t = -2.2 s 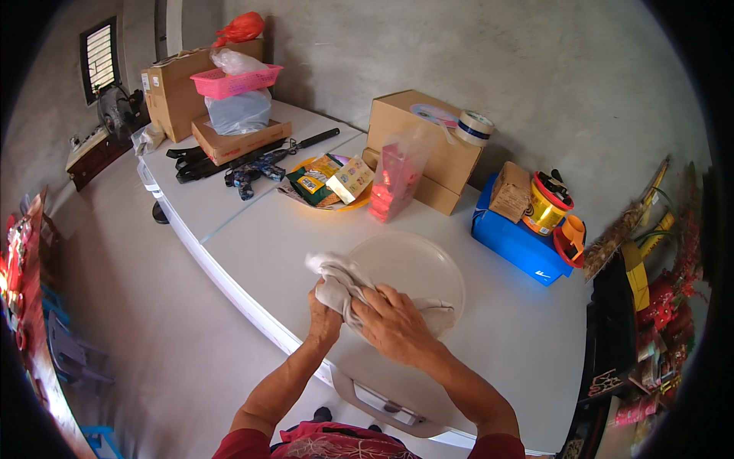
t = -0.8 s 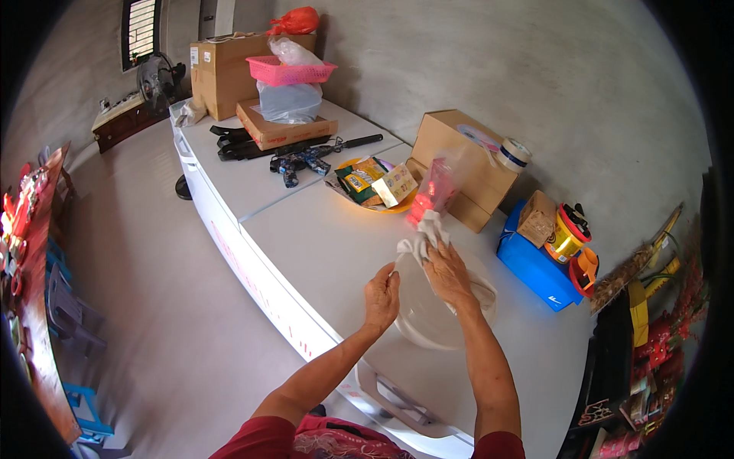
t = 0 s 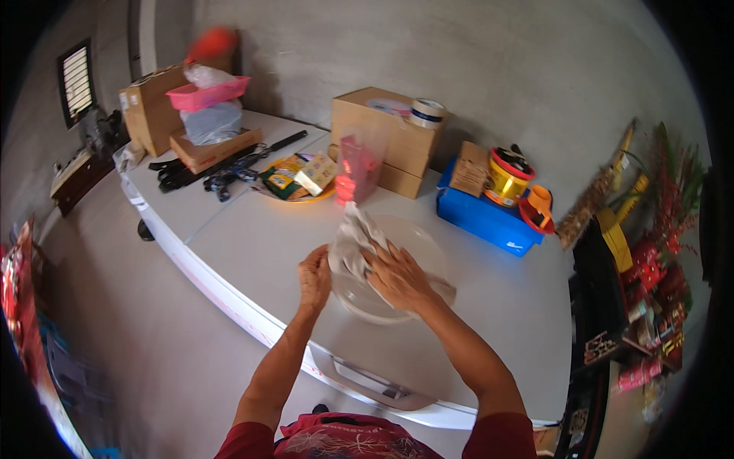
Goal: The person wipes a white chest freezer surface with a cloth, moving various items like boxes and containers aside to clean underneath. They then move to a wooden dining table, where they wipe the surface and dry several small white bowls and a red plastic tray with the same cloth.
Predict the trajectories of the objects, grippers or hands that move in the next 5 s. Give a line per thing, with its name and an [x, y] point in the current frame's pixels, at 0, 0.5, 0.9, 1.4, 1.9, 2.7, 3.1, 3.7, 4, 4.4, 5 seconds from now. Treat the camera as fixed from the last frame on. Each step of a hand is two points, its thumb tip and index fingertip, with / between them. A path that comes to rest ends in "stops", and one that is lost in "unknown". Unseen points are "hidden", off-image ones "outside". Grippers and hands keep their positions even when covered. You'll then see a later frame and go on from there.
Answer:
white cleaning cloth: [358, 243] [416, 237] [412, 328] [452, 317] [398, 242] [306, 231] [237, 213] [245, 270] [324, 310] [465, 372] [554, 383]
round white plastic container with lid: [388, 271] [385, 267] [390, 273] [379, 274] [249, 247] [178, 270] [155, 304] [169, 314] [236, 320] [425, 348] [539, 328]
left hand: [327, 252]/[332, 247] [328, 252]/[329, 247] [330, 248]/[333, 250] [315, 258]/[320, 271] [187, 274]/[198, 269] [137, 311]/[145, 303] [121, 345]/[127, 335] [130, 363]/[135, 350] [169, 359]/[176, 346] [316, 348]/[326, 354] [490, 313]/[487, 324]
right hand: [370, 275]/[368, 252] [417, 263]/[419, 247] [438, 339]/[434, 323] [436, 341]/[446, 318] [392, 252]/[397, 234] [304, 247]/[302, 225] [236, 226]/[232, 213] [249, 304]/[238, 281] [321, 355]/[310, 331] [457, 401]/[459, 384] [538, 398]/[548, 385]

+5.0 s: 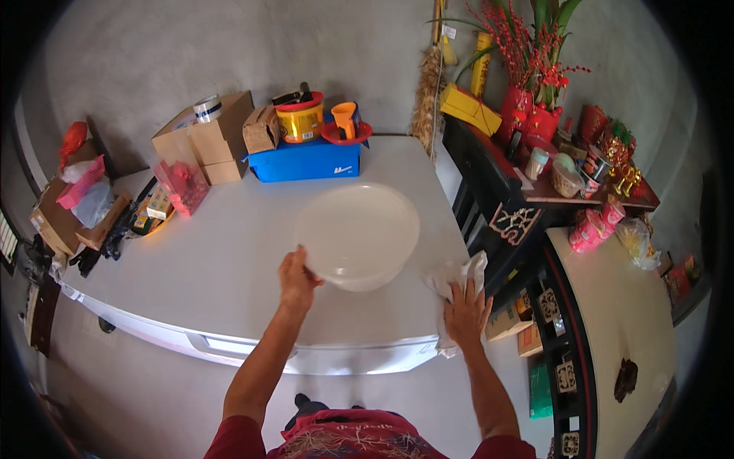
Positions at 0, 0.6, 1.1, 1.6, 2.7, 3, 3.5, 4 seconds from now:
white cleaning cloth: [459, 282] [454, 281] [463, 276] [390, 268] [138, 264] [129, 285] [228, 219] [197, 254]
round white plastic container with lid: [358, 235] [395, 166] [401, 164] stops
left hand: [300, 245]/[307, 256] [363, 173]/[367, 183] [328, 208]/[325, 207] [207, 305]/[195, 294] [154, 299]/[135, 282] [148, 301]/[127, 287] [146, 298]/[130, 285] [151, 297]/[135, 285]
right hand: [447, 305]/[452, 287] [442, 308]/[448, 289] [448, 298]/[456, 280] [380, 292]/[387, 267] [146, 280]/[140, 268] [142, 304]/[135, 296] [230, 240]/[230, 223] [208, 276]/[200, 259]

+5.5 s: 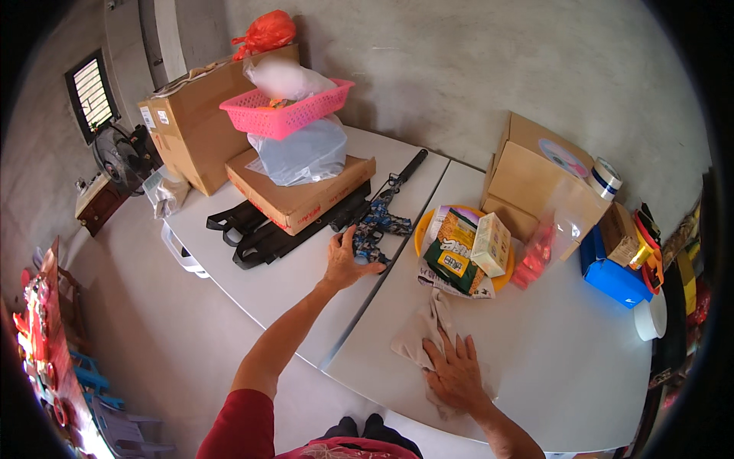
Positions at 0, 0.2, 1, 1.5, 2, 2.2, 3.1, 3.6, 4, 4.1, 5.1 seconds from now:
white cleaning cloth: [427, 335] [427, 332] [326, 264] [300, 298] [324, 306] [322, 308] [347, 277] [257, 246] [227, 214] [230, 208] [216, 250]
blue and black toy gun: [376, 220] [385, 210] stops
flat cardboard box: [298, 192] [298, 192] [298, 192] [298, 192] [292, 192] [296, 190] [306, 170] stops
black fabric bag with straps: [258, 234] [258, 234] [258, 234] [258, 234] [258, 234] [248, 226] [273, 209] stops
gray plastic bag with red logo: [299, 153] [299, 153] [299, 153] [299, 153] [295, 154] [300, 154] [306, 133] stops
pink plastic basket: [287, 111] [287, 111] [287, 111] [287, 111] [281, 113] [284, 114] [300, 97] stops
left hand: [384, 270]/[353, 226] [396, 258]/[365, 218] [290, 297]/[281, 279] [280, 285]/[265, 255] [306, 246]/[307, 215] [304, 238]/[313, 212] [307, 234]/[302, 204] [227, 247]/[213, 236] [234, 249]/[210, 234] [235, 250]/[211, 233] [217, 270]/[197, 254]
right hand: [428, 373]/[429, 344] [427, 372]/[428, 342] [325, 296]/[326, 269] [305, 331]/[300, 303] [324, 346]/[323, 317] [324, 346]/[324, 318] [332, 313]/[341, 285] [246, 276]/[246, 252] [222, 234]/[225, 217] [223, 226]/[227, 211] [222, 286]/[211, 270]

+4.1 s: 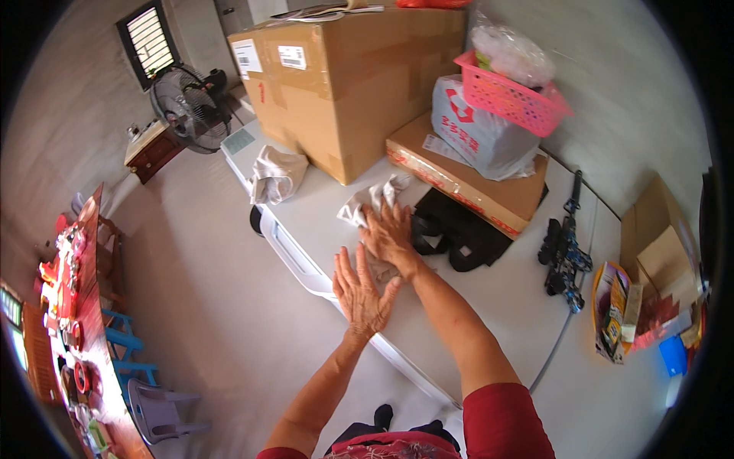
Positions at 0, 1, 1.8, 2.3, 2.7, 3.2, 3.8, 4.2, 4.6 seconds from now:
white cleaning cloth: [372, 204] [366, 273] [535, 428] [608, 451] [593, 434] [584, 425] hidden hidden [652, 378]
left hand: [400, 279]/[357, 247] [384, 315]/[343, 282] [525, 415]/[510, 394] [523, 426]/[530, 402] [516, 426]/[525, 399] [504, 427]/[528, 407] [572, 451]/[589, 432] outside/[586, 436] outside/[585, 439]
right hand: [360, 229]/[365, 206] [369, 322]/[353, 298] [534, 452]/[528, 445] [597, 457]/[610, 449] [569, 441]/[591, 433] [561, 437]/[578, 427] unknown

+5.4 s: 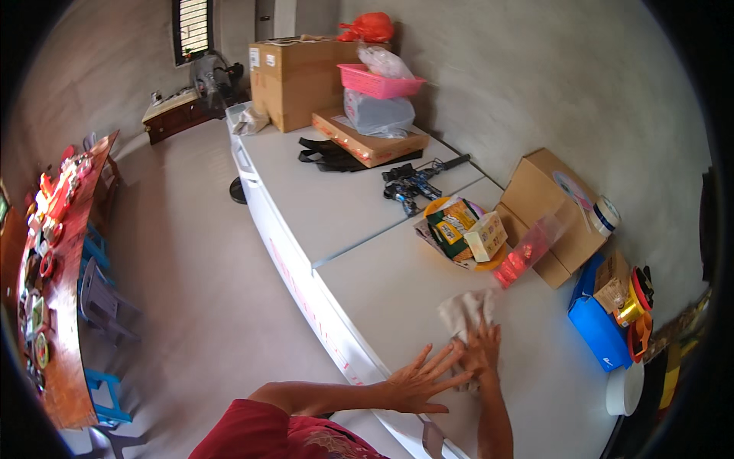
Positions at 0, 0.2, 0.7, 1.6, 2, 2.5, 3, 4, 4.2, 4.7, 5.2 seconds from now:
white cleaning cloth: [468, 313] [427, 337] [501, 449] outside outside outside outside [408, 365] [378, 327] [335, 268] [275, 291]
left hand: [446, 409]/[470, 372] [446, 408]/[461, 365] [435, 430]/[458, 402] outside/[513, 455] outside/[509, 458] outside/[502, 454] outside/[511, 456] [264, 412]/[262, 399] [261, 407]/[258, 395] [243, 373]/[239, 366] [205, 391]/[203, 386]
right hand: [456, 341]/[468, 315] [424, 383]/[429, 354] outside/[502, 447] outside outside outside outside [369, 348]/[361, 337] [338, 321]/[333, 313] [311, 278]/[305, 270] [356, 335]/[355, 329]

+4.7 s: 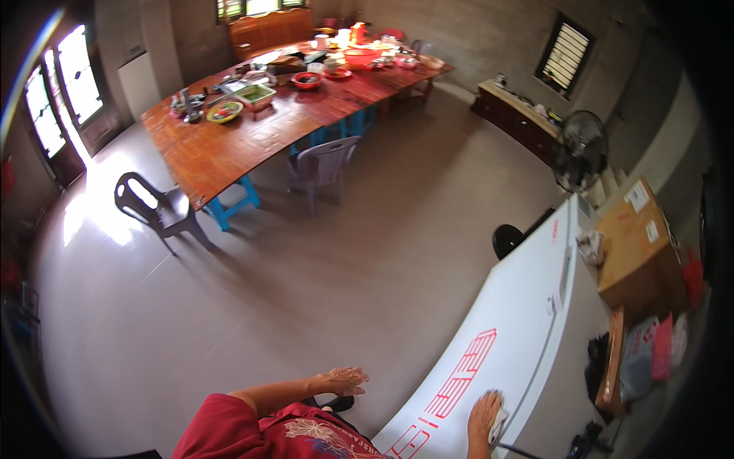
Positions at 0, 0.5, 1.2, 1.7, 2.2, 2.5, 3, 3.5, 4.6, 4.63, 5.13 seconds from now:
white cleaning cloth: [499, 422] [460, 385] [397, 321] [392, 217] [424, 250] [448, 236] [454, 172] [471, 154] [428, 90] [427, 90] [408, 83]
lavender plastic chair: [321, 170] [321, 170] [321, 170] [321, 170] [321, 170] [321, 170] [322, 169] [338, 162] [390, 145] [391, 144] [409, 138]
left hand: [362, 394]/[365, 382] [318, 356]/[319, 346] [305, 282]/[304, 279] [303, 218]/[300, 221] [325, 171]/[324, 181] [331, 164]/[332, 176] [332, 165]/[329, 174] [351, 160]/[346, 165] [420, 140]/[413, 153] [421, 139]/[415, 153] [441, 130]/[438, 143]
right hand: [481, 405]/[487, 395] [433, 452]/[437, 445] [401, 324]/[407, 315] [390, 206]/[397, 210] [428, 238]/[429, 241] [452, 234]/[453, 237] [457, 167]/[456, 169] [470, 149]/[470, 152] [425, 88]/[423, 89] [424, 88]/[422, 89] [405, 81]/[403, 82]

